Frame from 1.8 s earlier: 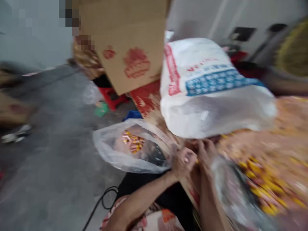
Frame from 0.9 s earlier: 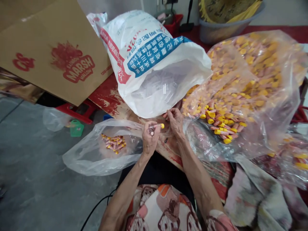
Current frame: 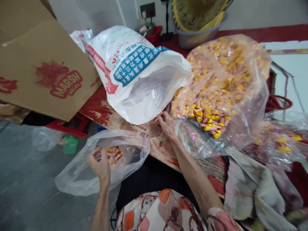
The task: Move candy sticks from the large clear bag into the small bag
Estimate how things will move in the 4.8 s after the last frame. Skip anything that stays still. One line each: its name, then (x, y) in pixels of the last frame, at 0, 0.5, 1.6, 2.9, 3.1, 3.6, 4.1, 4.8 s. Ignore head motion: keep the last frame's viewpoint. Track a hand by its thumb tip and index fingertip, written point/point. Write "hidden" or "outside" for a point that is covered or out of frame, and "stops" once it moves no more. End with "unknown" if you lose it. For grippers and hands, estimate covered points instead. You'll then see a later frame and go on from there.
pink and yellow candy stick: (157, 119) (158, 115) (153, 118) (158, 120) (158, 121) (159, 120) (157, 128) hidden
left hand: (104, 146)/(100, 148) (141, 93)/(136, 90) (152, 116)/(148, 118) (161, 119)/(159, 119) (160, 118)/(157, 119) (162, 120)/(160, 122) (156, 124)/(158, 125) (150, 101)/(153, 90)
right hand: (158, 115)/(159, 117) (157, 116)/(156, 118) (157, 112)/(157, 118) (186, 106)/(180, 107) (193, 110)/(189, 108) (187, 112)/(185, 109) (180, 116)/(179, 108) (159, 123)/(153, 123)

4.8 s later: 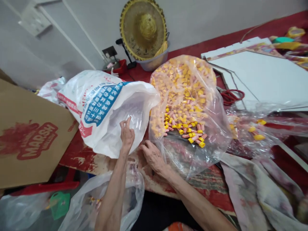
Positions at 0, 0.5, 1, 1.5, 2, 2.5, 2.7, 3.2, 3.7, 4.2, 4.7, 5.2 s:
pink and yellow candy stick: hidden hidden (137, 151) (146, 153) (147, 151) (147, 149) (144, 149) (138, 150) hidden hidden hidden hidden
pink and yellow candy stick: hidden hidden hidden hidden hidden hidden (169, 132) (151, 142) (148, 147) (147, 151) (145, 149) (145, 144)
left hand: (130, 130)/(131, 119) (130, 129)/(130, 127) (130, 150)/(132, 149) (145, 152)/(145, 153) (145, 146)/(145, 146) (148, 148)/(147, 148) (146, 146)/(145, 146) (137, 148)/(136, 149) (148, 157)/(146, 158) (106, 191)/(106, 187) (132, 159)/(136, 156) (136, 127)/(136, 124)
right hand: (145, 150)/(140, 151) (144, 147)/(140, 149) (137, 149)/(139, 151) (165, 137)/(159, 132) (163, 134)/(159, 131) (174, 127)/(170, 128) (174, 131)/(171, 132) (150, 143)/(148, 144) (148, 146)/(151, 147) (145, 150)/(149, 151) (145, 149)/(147, 150) (146, 144)/(146, 146)

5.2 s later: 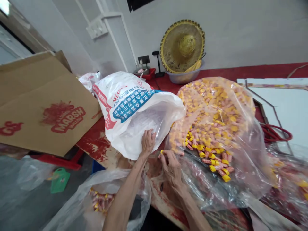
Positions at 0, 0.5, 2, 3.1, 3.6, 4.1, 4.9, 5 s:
pink and yellow candy stick: (161, 154) (162, 155) hidden (151, 146) (152, 176) (140, 172) (149, 174) (149, 174)
pink and yellow candy stick: hidden hidden (188, 148) (164, 152) (157, 160) (153, 153) (156, 161) (158, 161)
left hand: (153, 133)/(153, 130) (145, 147)/(146, 144) (156, 159)/(156, 163) (153, 139)/(152, 138) (153, 161)/(154, 159) (138, 158)/(138, 157) (150, 161)/(151, 159) (155, 160)/(157, 159)
right hand: (163, 154)/(160, 156) (165, 152)/(163, 157) (187, 151)/(185, 147) (164, 154)/(161, 154) (163, 154)/(161, 162) (159, 160)/(152, 152) (161, 164)/(154, 158) (167, 160)/(161, 155)

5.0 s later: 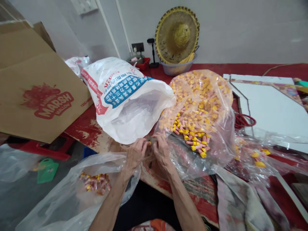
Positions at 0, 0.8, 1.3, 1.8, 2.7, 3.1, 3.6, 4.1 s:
pink and yellow candy stick: (139, 154) (142, 153) (144, 152) (141, 156) (135, 164) hidden hidden hidden
pink and yellow candy stick: hidden hidden hidden (171, 136) (151, 141) (150, 142) (149, 140) (146, 140)
left hand: (145, 142)/(147, 142) (147, 138)/(148, 136) (145, 139)/(145, 139) (149, 142)/(149, 143) (132, 152)/(133, 152) (112, 164)/(114, 163) (130, 140)/(133, 139) (133, 115)/(133, 110)
right hand: (155, 142)/(151, 138) (171, 136)/(170, 129) (174, 133)/(172, 129) (166, 135)/(169, 129) (152, 141)/(149, 141) (149, 142)/(149, 140) (148, 141)/(147, 140) (150, 141)/(145, 138)

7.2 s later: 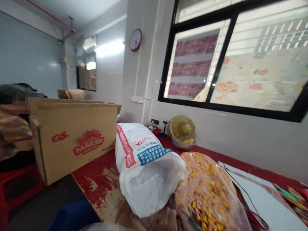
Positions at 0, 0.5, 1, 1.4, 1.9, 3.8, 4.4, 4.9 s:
pink and yellow candy stick: hidden hidden hidden hidden (168, 223) hidden hidden outside
left hand: (176, 216)/(173, 207) (174, 215)/(177, 214) (178, 211)/(173, 207) (175, 211)/(169, 208) (168, 201)/(161, 200) unknown

